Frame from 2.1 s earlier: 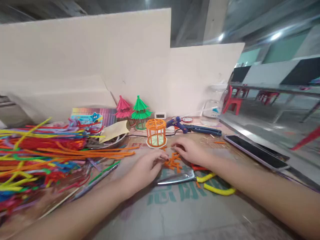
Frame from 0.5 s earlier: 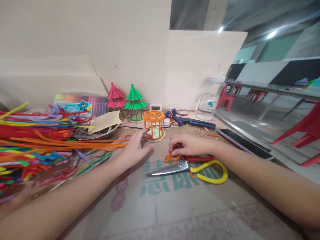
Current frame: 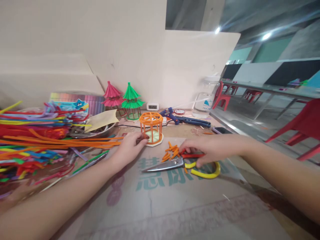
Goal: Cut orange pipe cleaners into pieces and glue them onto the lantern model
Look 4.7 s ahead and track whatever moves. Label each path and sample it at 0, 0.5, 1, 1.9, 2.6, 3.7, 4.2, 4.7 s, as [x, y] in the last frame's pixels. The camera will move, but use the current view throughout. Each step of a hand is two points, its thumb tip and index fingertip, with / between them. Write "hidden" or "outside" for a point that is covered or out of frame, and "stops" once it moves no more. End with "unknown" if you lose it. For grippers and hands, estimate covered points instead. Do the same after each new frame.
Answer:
scissors with yellow and red handles: [184, 163] [191, 150] [197, 141] [196, 134] [189, 130] [193, 146] [193, 150] [193, 150]
left hand: [148, 139]/[147, 142] [146, 138]/[145, 141] [142, 137]/[146, 136] [143, 137]/[146, 134] stops

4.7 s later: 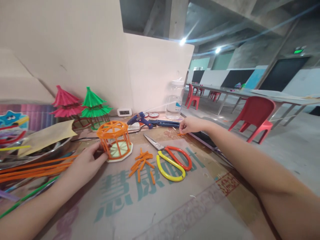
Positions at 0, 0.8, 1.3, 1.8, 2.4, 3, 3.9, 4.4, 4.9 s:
orange lantern frame: [113, 142] [112, 143] [107, 146] [113, 145] stops
long orange pipe cleaner: hidden hidden hidden hidden [15, 112] [34, 109] [158, 107] [159, 106] [167, 99]
right hand: [184, 132]/[183, 134] [154, 146]/[152, 148] [152, 153]/[151, 154] [155, 146]/[155, 149] [155, 144]/[154, 147] [131, 188]/[130, 189] [143, 146]/[149, 152] [144, 145]/[147, 151] [137, 151]/[139, 156]

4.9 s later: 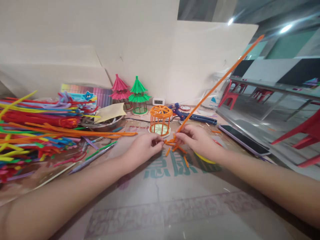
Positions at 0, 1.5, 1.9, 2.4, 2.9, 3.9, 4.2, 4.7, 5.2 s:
long orange pipe cleaner: [216, 87] [192, 81] [180, 93] [172, 88] [173, 88] [162, 94] [162, 94] [160, 94] [162, 98]
short orange pipe cleaner piece: [165, 141] hidden [159, 137] [160, 141] stops
left hand: [162, 144]/[163, 147] [165, 158]/[166, 160] [157, 141]/[159, 144] [159, 144]/[159, 148] [160, 143]/[162, 140] [161, 142]/[161, 144] stops
right hand: [175, 133]/[175, 138] [163, 135]/[165, 136] [162, 138]/[162, 140] [161, 141]/[162, 143] [161, 141]/[161, 144] [162, 142]/[162, 145] [161, 143]/[162, 146] stops

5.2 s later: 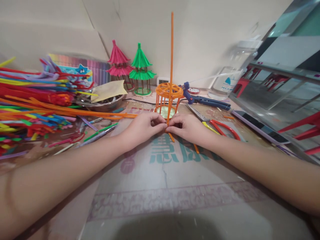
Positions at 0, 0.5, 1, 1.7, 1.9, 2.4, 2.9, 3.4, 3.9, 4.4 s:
orange lantern frame: [168, 101] [168, 101] [168, 101] [168, 101] [168, 101] [153, 95] [152, 92] stops
long orange pipe cleaner: [171, 70] [170, 58] [156, 70] [177, 48] [151, 43] [171, 54] [164, 67] [231, 30] [212, 46] [176, 61]
right hand: [166, 129]/[168, 132] [166, 128]/[167, 131] [166, 127]/[165, 133] [166, 125]/[167, 130] [173, 115]/[179, 114] [159, 106]/[159, 103] [174, 110]/[174, 114] [167, 121]/[170, 125] [167, 120]/[170, 123] [207, 129]/[204, 122]

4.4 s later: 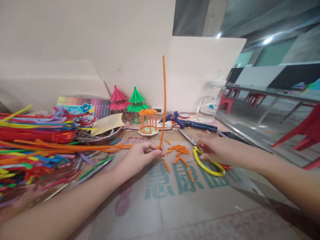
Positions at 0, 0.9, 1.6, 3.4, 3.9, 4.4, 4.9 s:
scissors with yellow and red handles: [199, 148] [202, 151] [197, 155] [196, 151] [190, 157] [200, 154] [200, 154]
long orange pipe cleaner: [165, 103] [167, 109] [167, 97] [168, 131] [168, 131] [168, 130] [180, 98]
short orange pipe cleaner piece: [160, 149] [161, 148] [161, 148] hidden hidden hidden [156, 143]
left hand: [163, 152]/[163, 155] [165, 152]/[164, 154] [165, 153]/[164, 155] [159, 149]/[161, 147] [156, 145]/[157, 145] [158, 145]/[157, 150] [158, 145]/[159, 149]
right hand: [201, 154]/[198, 147] [201, 159]/[194, 150] [196, 164]/[194, 159] [194, 159]/[195, 151] [199, 165]/[190, 155] [167, 131]/[174, 136] [169, 119]/[172, 124]

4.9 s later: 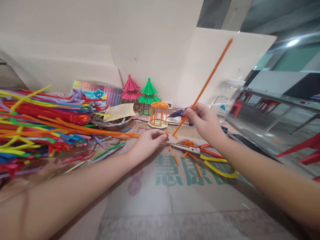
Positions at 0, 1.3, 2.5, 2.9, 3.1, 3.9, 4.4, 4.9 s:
long orange pipe cleaner: [202, 90] [197, 102] [200, 94] [185, 94] [184, 95] [189, 92] [187, 100] [179, 100]
short orange pipe cleaner piece: [166, 134] [171, 142] hidden [171, 139] hidden hidden hidden [171, 139]
left hand: [169, 136]/[169, 140] [173, 141]/[174, 146] stops
right hand: [184, 111]/[185, 118] [173, 132]/[175, 134] [172, 135]/[178, 139] [171, 136]/[172, 139] [171, 137]/[172, 140] [170, 137]/[174, 140] [170, 137]/[175, 137] [171, 135]/[173, 139]

